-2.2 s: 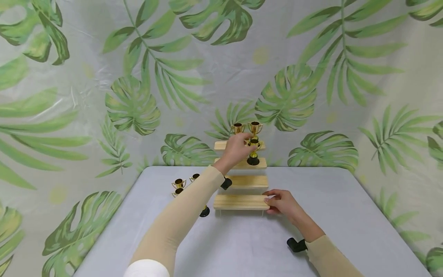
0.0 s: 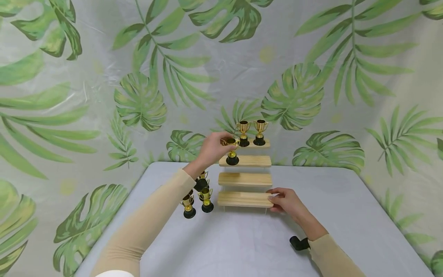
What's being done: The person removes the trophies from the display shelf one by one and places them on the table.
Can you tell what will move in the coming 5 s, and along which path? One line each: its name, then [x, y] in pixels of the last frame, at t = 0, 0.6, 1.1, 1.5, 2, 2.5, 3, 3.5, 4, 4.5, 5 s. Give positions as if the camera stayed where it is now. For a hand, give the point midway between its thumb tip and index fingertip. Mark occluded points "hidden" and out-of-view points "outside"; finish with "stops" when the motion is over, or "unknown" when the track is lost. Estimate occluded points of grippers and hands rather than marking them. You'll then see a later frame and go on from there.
small gold trophy with black base: [232, 152] [207, 151] [181, 153] [169, 164] [166, 176] [170, 185] [170, 188] stops
left hand: [238, 142] [213, 142] [186, 145] [174, 156] [171, 168] [174, 178] [175, 180] [175, 181] [174, 181] [174, 180] [175, 169]

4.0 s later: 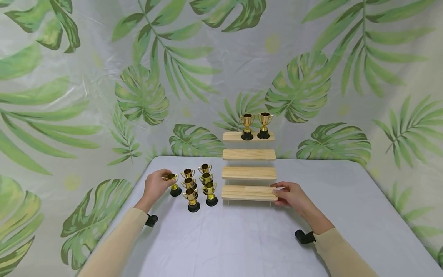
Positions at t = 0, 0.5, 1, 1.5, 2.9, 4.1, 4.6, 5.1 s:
left hand: [178, 176] [178, 175] [179, 164] [183, 156] [223, 128] [252, 117] stops

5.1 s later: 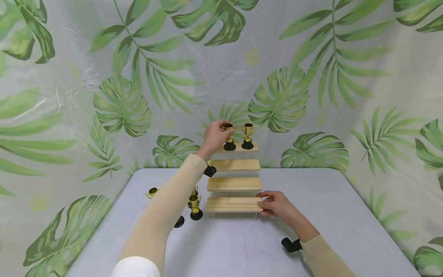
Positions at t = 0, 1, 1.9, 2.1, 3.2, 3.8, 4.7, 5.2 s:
small gold trophy with black base: [229, 137] [215, 137] [186, 149] [177, 153] [143, 182] [143, 200] [148, 211] [148, 211]
left hand: [235, 126] [222, 126] [193, 137] [185, 141] [153, 168] [154, 186] [159, 198] [158, 199]

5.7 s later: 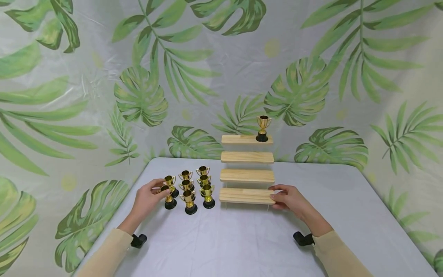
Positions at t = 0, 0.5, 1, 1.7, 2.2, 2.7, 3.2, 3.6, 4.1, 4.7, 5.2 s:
left hand: [172, 184] [169, 175] [173, 162] [195, 140] [225, 131] [246, 122] [261, 116] [269, 115] [270, 117] [268, 115] [263, 115]

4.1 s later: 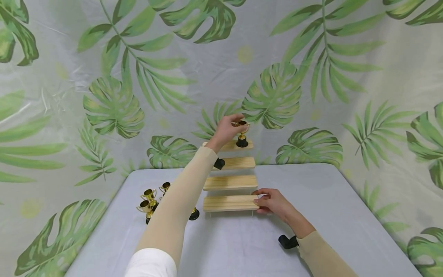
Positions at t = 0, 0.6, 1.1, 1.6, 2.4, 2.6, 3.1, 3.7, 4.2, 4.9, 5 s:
small gold trophy with black base: [242, 134] [240, 132] [234, 131] [223, 136] [198, 152] [190, 157] [167, 170] [146, 193] [144, 206] [148, 217] [149, 218]
left hand: [248, 121] [246, 120] [241, 120] [230, 124] [204, 140] [196, 145] [171, 157] [150, 178] [148, 193] [152, 206] [153, 208]

